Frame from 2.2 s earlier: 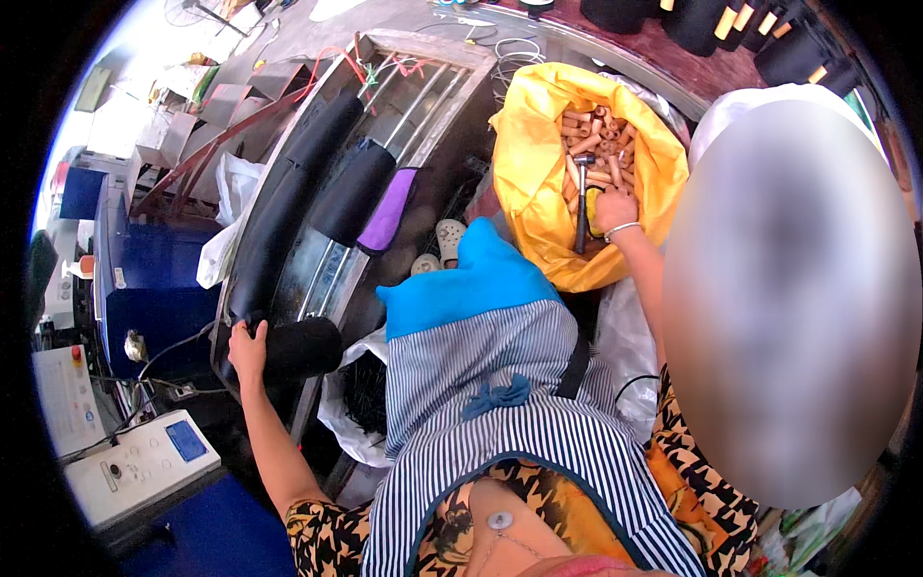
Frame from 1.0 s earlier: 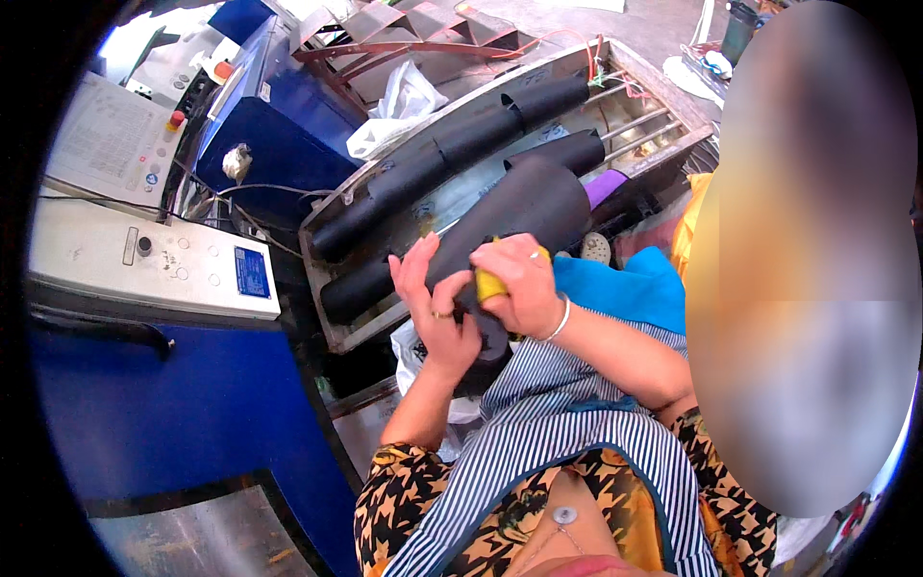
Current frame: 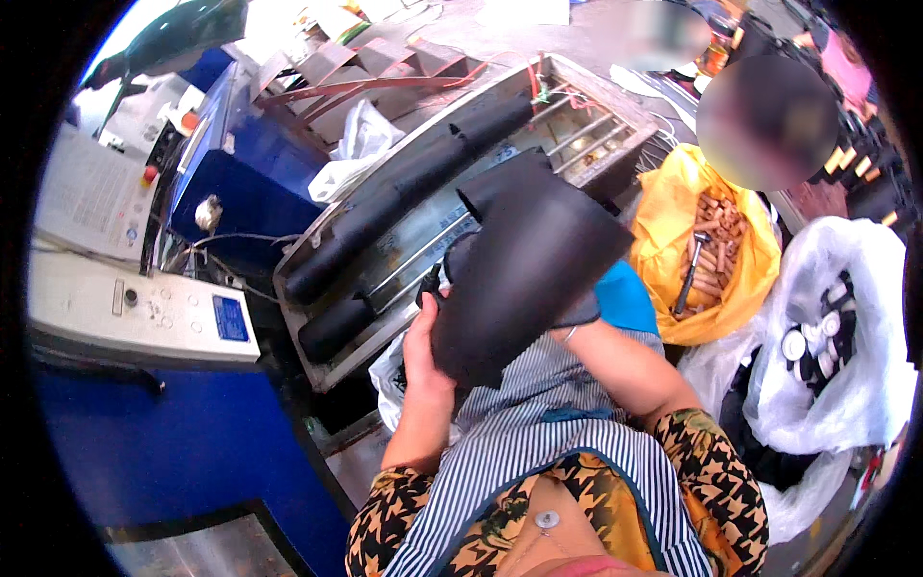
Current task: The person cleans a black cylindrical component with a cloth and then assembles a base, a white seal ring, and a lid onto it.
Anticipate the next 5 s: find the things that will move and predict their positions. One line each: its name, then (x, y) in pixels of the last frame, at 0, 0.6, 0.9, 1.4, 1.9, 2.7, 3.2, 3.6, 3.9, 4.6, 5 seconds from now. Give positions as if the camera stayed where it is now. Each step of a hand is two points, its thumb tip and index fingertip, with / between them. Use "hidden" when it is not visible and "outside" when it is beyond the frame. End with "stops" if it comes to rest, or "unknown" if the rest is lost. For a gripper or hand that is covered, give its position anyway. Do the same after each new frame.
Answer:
black plastic jug body: (526, 274) (612, 296) (618, 296) (619, 297) (615, 301) (617, 299) (619, 290) (617, 293) (625, 297) (621, 315) (621, 304)
yellow and grey cloth: (555, 296) (738, 274) (716, 260) stops
left hand: (425, 294)/(451, 289) (551, 290)/(550, 278) (558, 293)/(557, 280) (557, 296)/(556, 286) (549, 305)/(550, 291) (556, 304)/(556, 288) (563, 315)/(558, 295) (568, 326)/(560, 307) (573, 324)/(567, 302) (557, 319)/(554, 283) (560, 299)/(554, 272)
right hand: (525, 232)/(487, 233) (734, 245)/(734, 244) (686, 245)/(689, 240) (686, 247)/(689, 243) (685, 262)/(692, 264) (694, 257)/(697, 249) (591, 313)/(593, 286) (580, 326)/(583, 303) (579, 318)/(586, 314) (707, 346)/(707, 344) (715, 417)/(731, 409)

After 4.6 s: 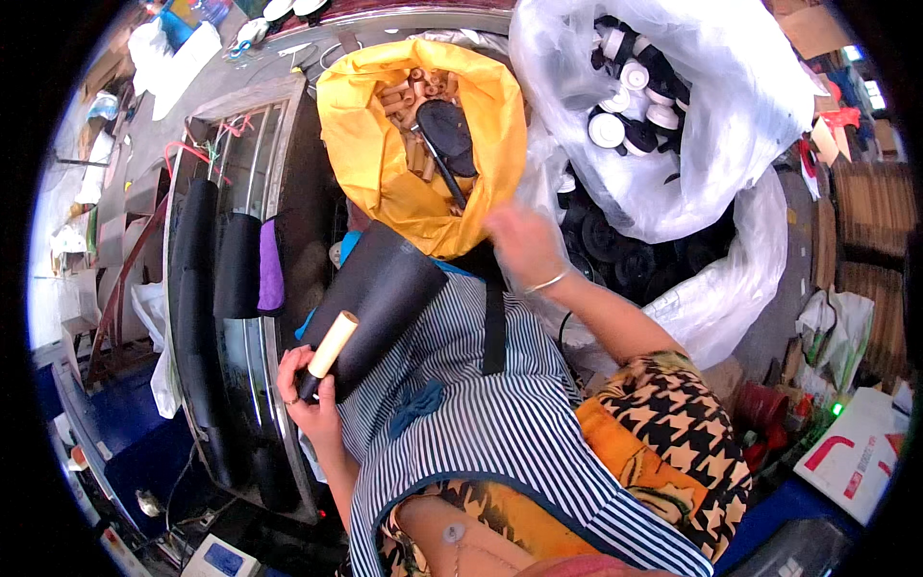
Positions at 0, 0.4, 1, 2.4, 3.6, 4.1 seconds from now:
black plastic jug body: (378, 306) (371, 293) (354, 314) (379, 304) (346, 273) (339, 250)
wooden handle grip: (333, 343) (322, 323) (288, 339) (439, 378) (332, 337) (336, 314)
round black base: hidden hidden (405, 225) (434, 218) hidden hidden
black and white lid: hidden hidden hidden hidden (663, 121) (426, 235)
left hand: (329, 374)/(297, 354) (316, 355)/(291, 341) (282, 377)/(263, 362) (382, 411)/(385, 412) (350, 339)/(352, 333) (351, 301)/(363, 295)
right hand: (495, 235)/(495, 232) (597, 243)/(606, 224) (437, 259)/(418, 212) (427, 198)/(403, 210) (654, 129)/(654, 124) (476, 193)/(467, 184)

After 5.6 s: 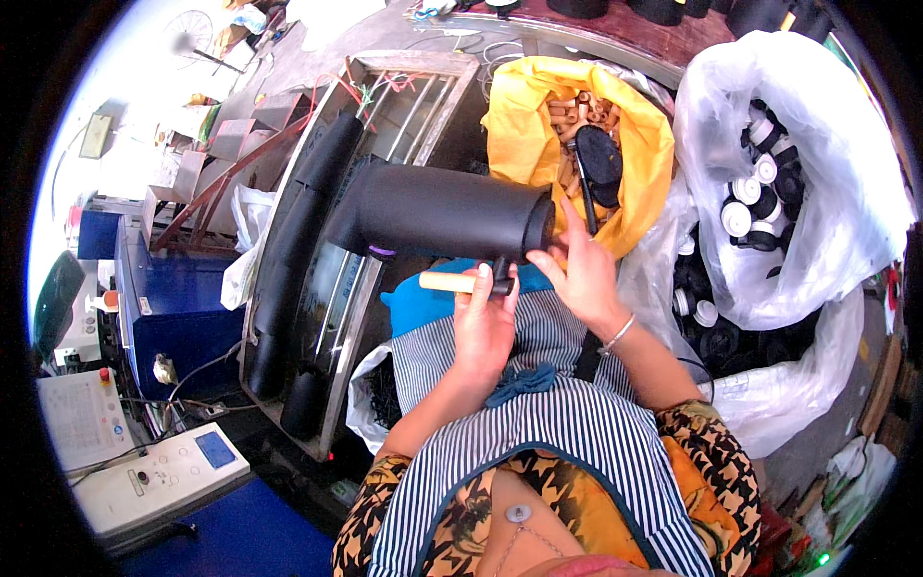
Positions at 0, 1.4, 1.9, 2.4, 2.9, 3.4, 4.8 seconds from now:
black plastic jug body: (444, 212) (675, 12) (730, 8) hidden hidden hidden hidden
wooden handle grip: (448, 283) hidden (735, 22) hidden hidden hidden hidden
black and white lid: (542, 224) outside outside hidden hidden hidden hidden
left hand: (480, 270)/(483, 266) (528, 259)/(526, 259) (525, 260)/(521, 260) (524, 263)/(521, 261) (523, 259)/(517, 263) (537, 254)/(530, 256) (533, 251)/(525, 255)
right hand: (533, 253)/(559, 209) (685, 5)/(700, 13) (706, 11)/(731, 25) (581, 187)/(577, 172) (643, 251)/(648, 237) (811, 175)/(838, 176) (503, 472)/(436, 528)

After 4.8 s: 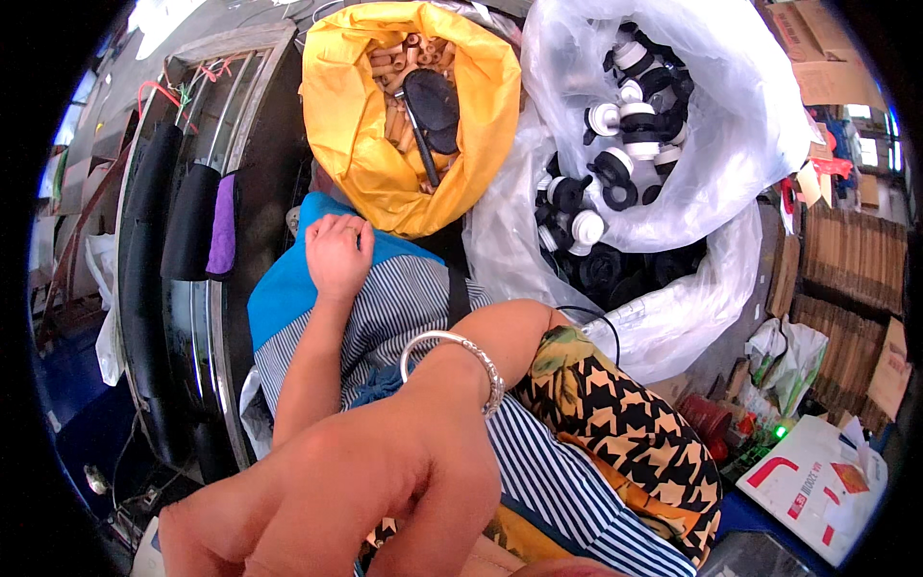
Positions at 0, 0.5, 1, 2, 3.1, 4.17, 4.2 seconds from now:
right hand: outside outside outside (287, 285)/(292, 277) (703, 277)/(725, 285) (544, 335)/(541, 317) (539, 344)/(531, 326)

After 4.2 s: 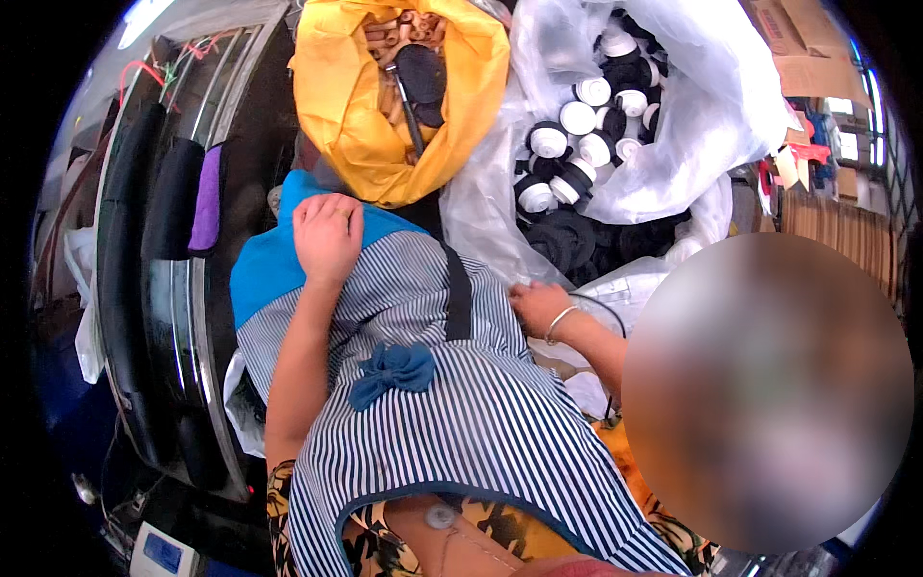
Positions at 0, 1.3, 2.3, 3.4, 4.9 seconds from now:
black plastic jug body: hidden hidden hidden (272, 405) (164, 304)
left hand: (357, 209)/(351, 208) (324, 424)/(318, 425) (344, 428)/(337, 429) (262, 410)/(267, 393) (178, 353)/(182, 350)
right hand: (528, 313)/(519, 296) (348, 174)/(363, 140) (403, 141)/(419, 123) (299, 425)/(266, 428) (283, 311)/(280, 309)

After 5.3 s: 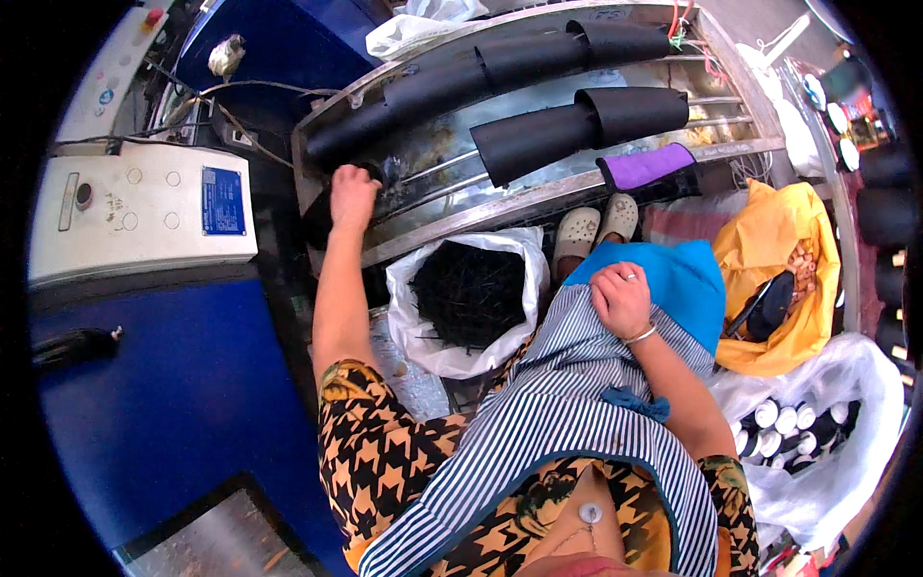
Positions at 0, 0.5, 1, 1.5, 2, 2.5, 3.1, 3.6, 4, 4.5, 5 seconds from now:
yellow and grey cloth: (769, 306) hidden hidden hidden (775, 295) (784, 264) (511, 291) (573, 94) (520, 259) (631, 157) (673, 359)
black plastic jug body: (332, 213) (397, 206) (404, 219) (397, 212) (399, 205) (358, 88) (589, 97) (520, 136) (505, 154) (550, 272) (712, 314)
left hand: (372, 191)/(375, 185) (354, 187)/(351, 168) (353, 195)/(347, 175) (346, 167)/(332, 154) (373, 146)/(363, 138) (288, 136)/(273, 134) (472, 257)/(426, 221) (548, 253)/(507, 224) (367, 194)/(391, 178) (457, 201)/(482, 195) (546, 373)/(531, 305)
right hand: (598, 288)/(600, 285) (595, 288)/(599, 285) (587, 290)/(591, 286) (576, 280)/(576, 279) (757, 302)/(760, 300) (805, 275)/(813, 270) (493, 236)/(472, 200) (578, 103)/(579, 96) (511, 220)/(485, 215) (622, 157)/(558, 116) (639, 261)/(616, 267)

